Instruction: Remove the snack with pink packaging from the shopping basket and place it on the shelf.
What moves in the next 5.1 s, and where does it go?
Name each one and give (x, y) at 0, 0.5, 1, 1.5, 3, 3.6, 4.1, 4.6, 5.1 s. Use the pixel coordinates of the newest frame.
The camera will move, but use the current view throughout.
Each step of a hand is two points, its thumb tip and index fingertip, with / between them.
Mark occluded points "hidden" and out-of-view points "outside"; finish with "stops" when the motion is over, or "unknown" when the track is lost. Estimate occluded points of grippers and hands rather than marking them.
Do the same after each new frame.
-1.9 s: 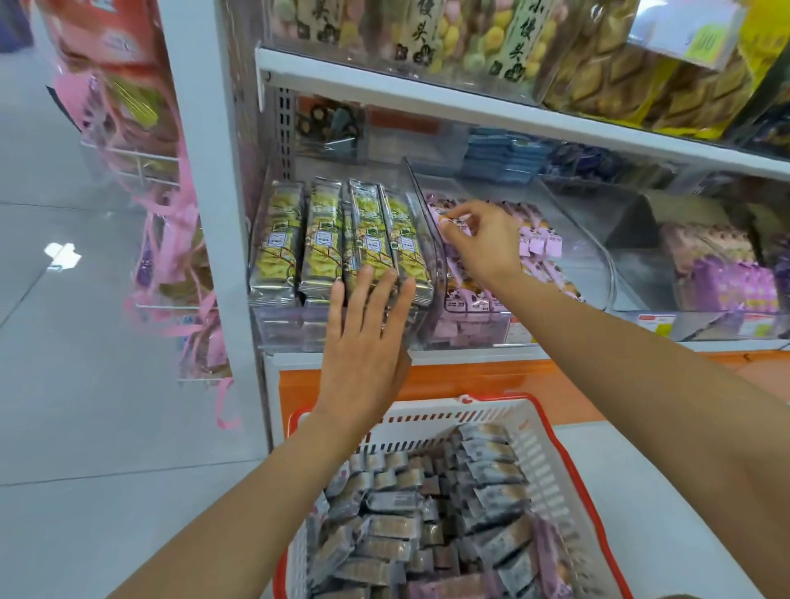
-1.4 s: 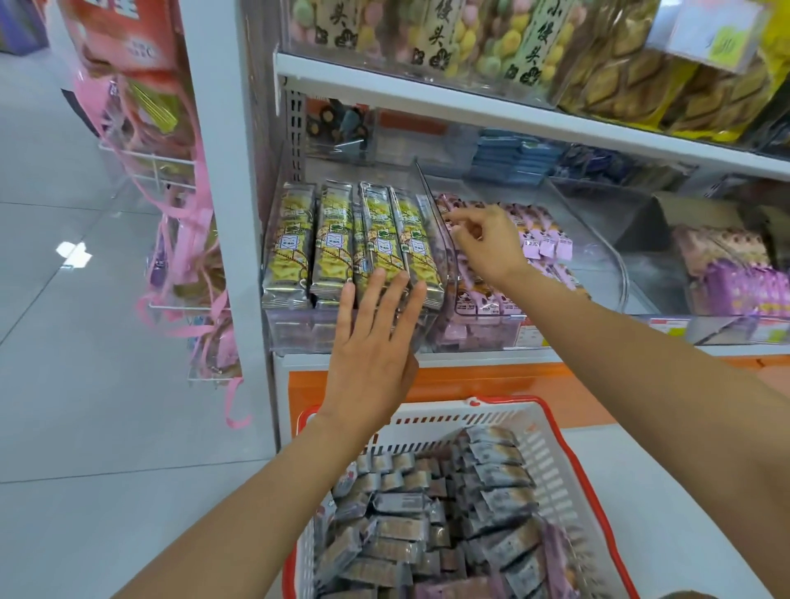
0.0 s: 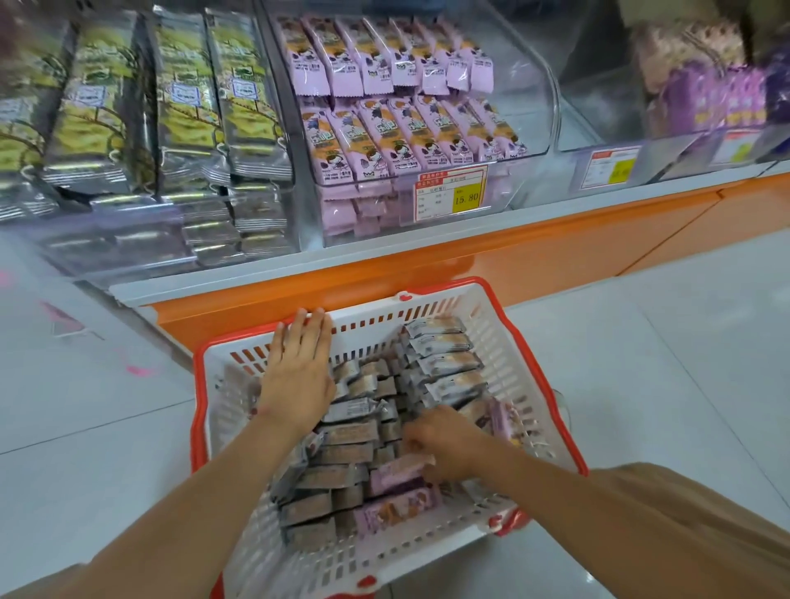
pink snack packet: (401, 471) (436, 354) (440, 316) (413, 252) (517, 113) stops
pink snack packet: (505, 422) (505, 422) (505, 422) (505, 422) (505, 422) (496, 431) (445, 361) (446, 319) (502, 109)
left hand: (334, 364)/(323, 311) (396, 349)/(399, 365) (402, 329)/(426, 343) (409, 293)/(426, 295) (387, 312)/(406, 242) (365, 361)/(361, 302) (416, 335)/(417, 330) (422, 280)/(412, 280) (374, 241)/(373, 145)
right hand: (421, 464)/(411, 444) (457, 327)/(452, 340) (460, 314)/(488, 269) (416, 307)/(431, 241) (503, 256)/(509, 245) (500, 424)/(503, 398) (458, 384)/(464, 354) (461, 361)/(462, 321) (519, 149)/(529, 117)

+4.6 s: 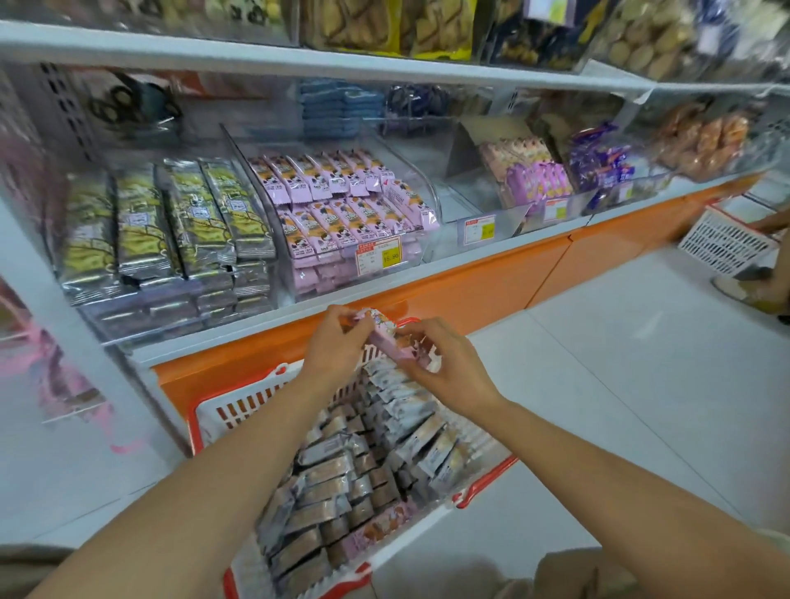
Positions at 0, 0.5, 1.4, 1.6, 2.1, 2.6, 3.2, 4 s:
pink snack packet: (390, 337) (400, 203) (397, 208) stops
pink snack packet: (377, 530) (377, 530) (377, 530) (377, 530) (377, 530) (365, 535) (354, 393) (389, 282)
left hand: (369, 313)/(363, 315) (333, 290)/(326, 230) (327, 295)/(324, 230) (338, 343)/(342, 285) (313, 389)/(305, 336) (295, 422)/(295, 370) (328, 387)/(329, 377) (391, 298)/(395, 295)
right hand: (404, 361)/(400, 333) (414, 224)/(415, 206) (405, 246)/(407, 228) (410, 310)/(410, 296) (372, 454)/(370, 444) (393, 518)/(386, 510) (363, 398)/(353, 380) (407, 313)/(412, 288)

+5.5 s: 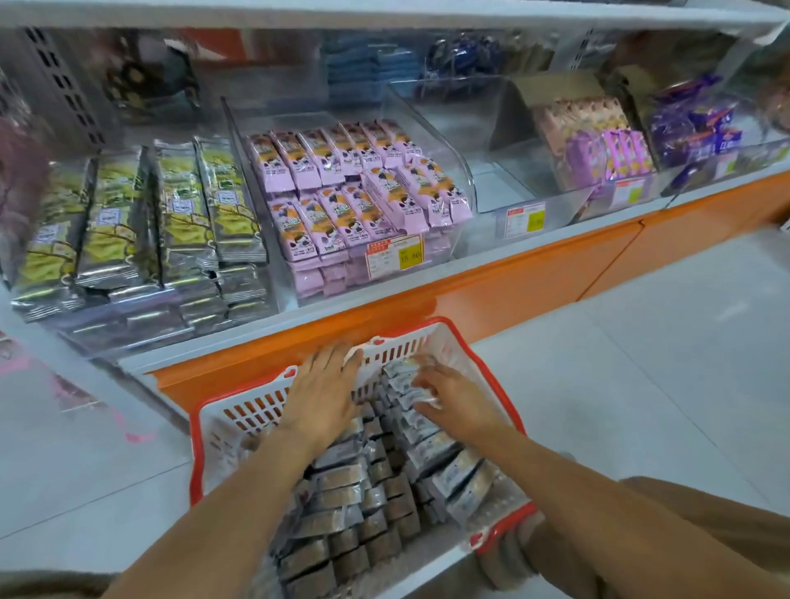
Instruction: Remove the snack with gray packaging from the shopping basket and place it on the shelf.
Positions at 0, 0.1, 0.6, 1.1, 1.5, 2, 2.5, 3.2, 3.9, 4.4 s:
gray snack packet: hidden hidden (416, 381) (415, 379) (424, 351) (462, 317) (527, 167) (473, 219) (477, 234) (477, 234)
left hand: (349, 399)/(356, 351) (351, 393)/(350, 341) (342, 417)/(336, 360) (346, 416)/(337, 362) (392, 344)/(390, 339) (446, 278)/(444, 269) (464, 230)/(460, 192) (440, 253)/(436, 210) (439, 286)/(431, 241) (374, 384)/(369, 342)
right hand: (416, 400)/(414, 382) (415, 413)/(411, 396) (418, 425)/(411, 407) (412, 389)/(410, 362) (444, 361)/(439, 341) (491, 346)/(489, 318) (556, 184)/(560, 174) (460, 216)/(462, 209) (493, 204)/(493, 202) (426, 381)/(421, 368)

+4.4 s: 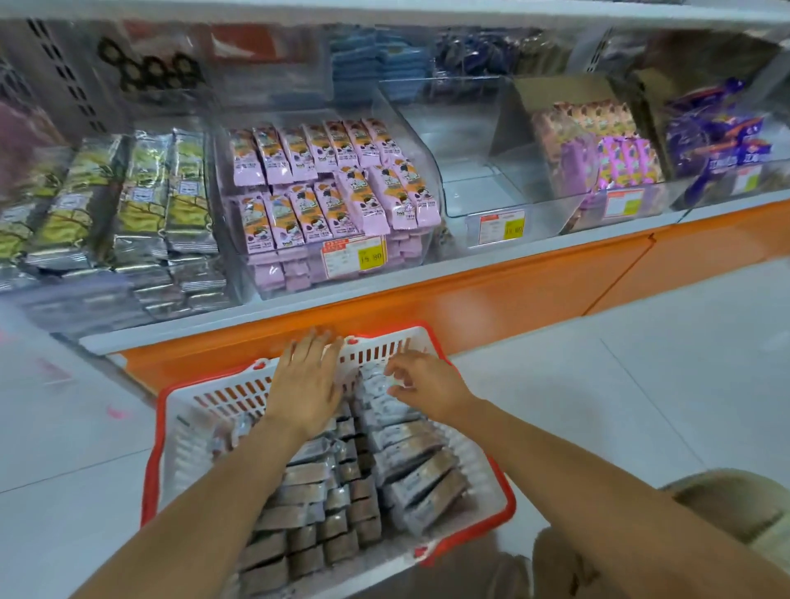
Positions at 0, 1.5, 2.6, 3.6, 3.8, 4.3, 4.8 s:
gray snack packet: (385, 384) (427, 322) (452, 212) (464, 230) stops
gray snack packet: hidden hidden hidden (383, 371) (383, 371) (383, 370) (381, 344)
left hand: (336, 383)/(337, 340) (396, 292)/(409, 316) (401, 266)/(403, 211) (340, 386)/(340, 340) (331, 387)/(315, 339) (314, 402)/(307, 349) (355, 344)/(351, 328)
right hand: (390, 384)/(388, 371) (437, 342)/(443, 324) (446, 216)/(449, 209) (387, 345)/(383, 344) (385, 382)/(379, 373) (399, 420)/(383, 392) (394, 355)/(391, 335)

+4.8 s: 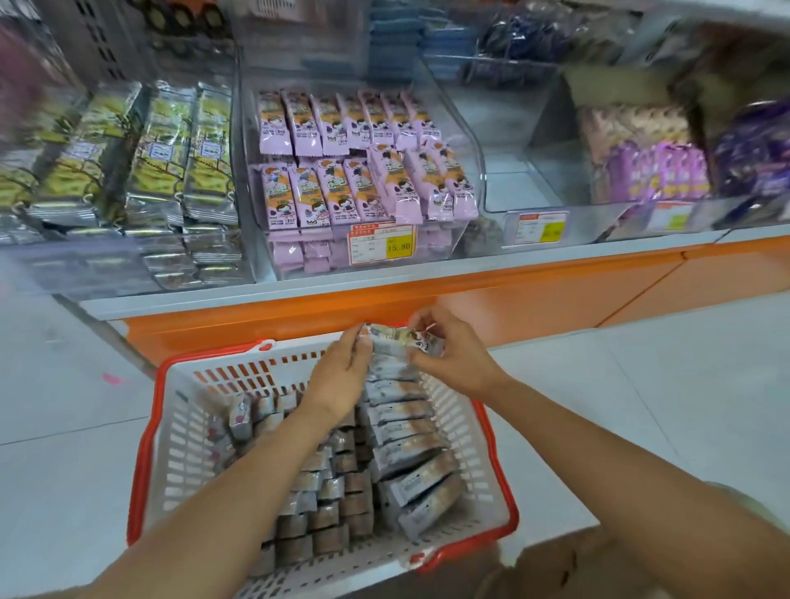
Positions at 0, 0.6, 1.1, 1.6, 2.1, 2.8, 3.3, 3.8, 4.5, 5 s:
gray snack packet: (400, 340) (498, 275) (511, 186) (510, 213) stops
gray snack packet: hidden hidden hidden hidden (408, 368) (393, 369) (380, 369) (426, 334) (540, 169) (526, 208)
left hand: (371, 336)/(367, 318) (482, 242)/(467, 230) (440, 256)/(451, 187) (433, 255)/(448, 189) (390, 325)/(397, 287) (311, 404)/(313, 348) (330, 367)/(321, 328) (409, 311)/(413, 311) (446, 265)/(460, 201) (445, 253)/(460, 196)
right hand: (411, 352)/(411, 331) (519, 305)/(520, 278) (519, 181)/(525, 178) (502, 203)/(503, 198) (444, 270)/(438, 266) (381, 405)/(373, 380) (391, 366)/(393, 348) (448, 351)/(455, 333) (548, 173)/(552, 168) (519, 211)/(517, 209)

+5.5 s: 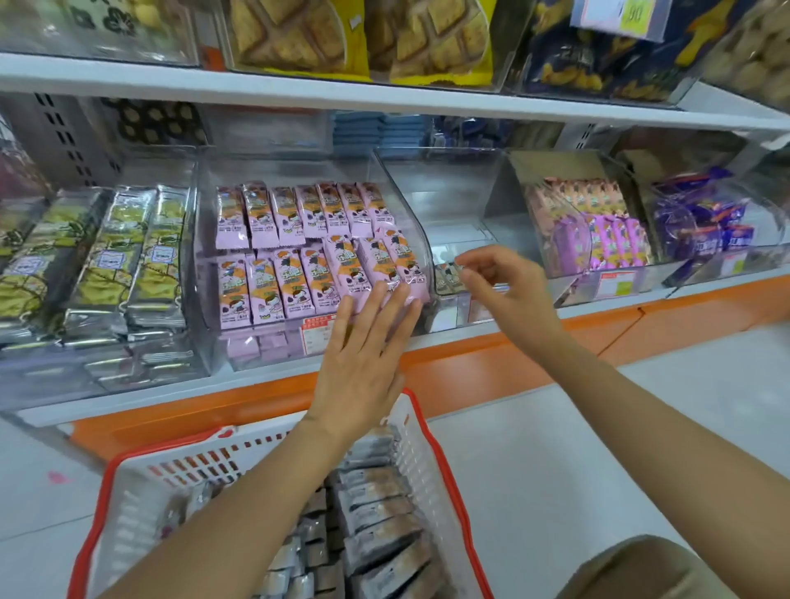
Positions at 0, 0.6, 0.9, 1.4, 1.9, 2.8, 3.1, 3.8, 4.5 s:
gray snack packet: hidden (362, 468) (358, 478) (354, 454) (406, 439) (496, 259) (499, 278) (492, 292) hidden
left hand: (393, 352)/(407, 293) (291, 477)/(291, 413) (286, 476)/(288, 426) (301, 461)/(295, 413) (380, 409)/(388, 418) (404, 344)/(410, 283) (401, 340)/(408, 281) (340, 432)/(349, 380) (277, 499)/(277, 431)
right hand: (464, 273)/(457, 264) (350, 495)/(350, 472) (348, 507)/(349, 481) (356, 458)/(356, 440) (427, 448)/(425, 425) (497, 257)/(502, 254) (490, 284)/(491, 281) (387, 396)/(381, 391) (352, 528)/(354, 504)

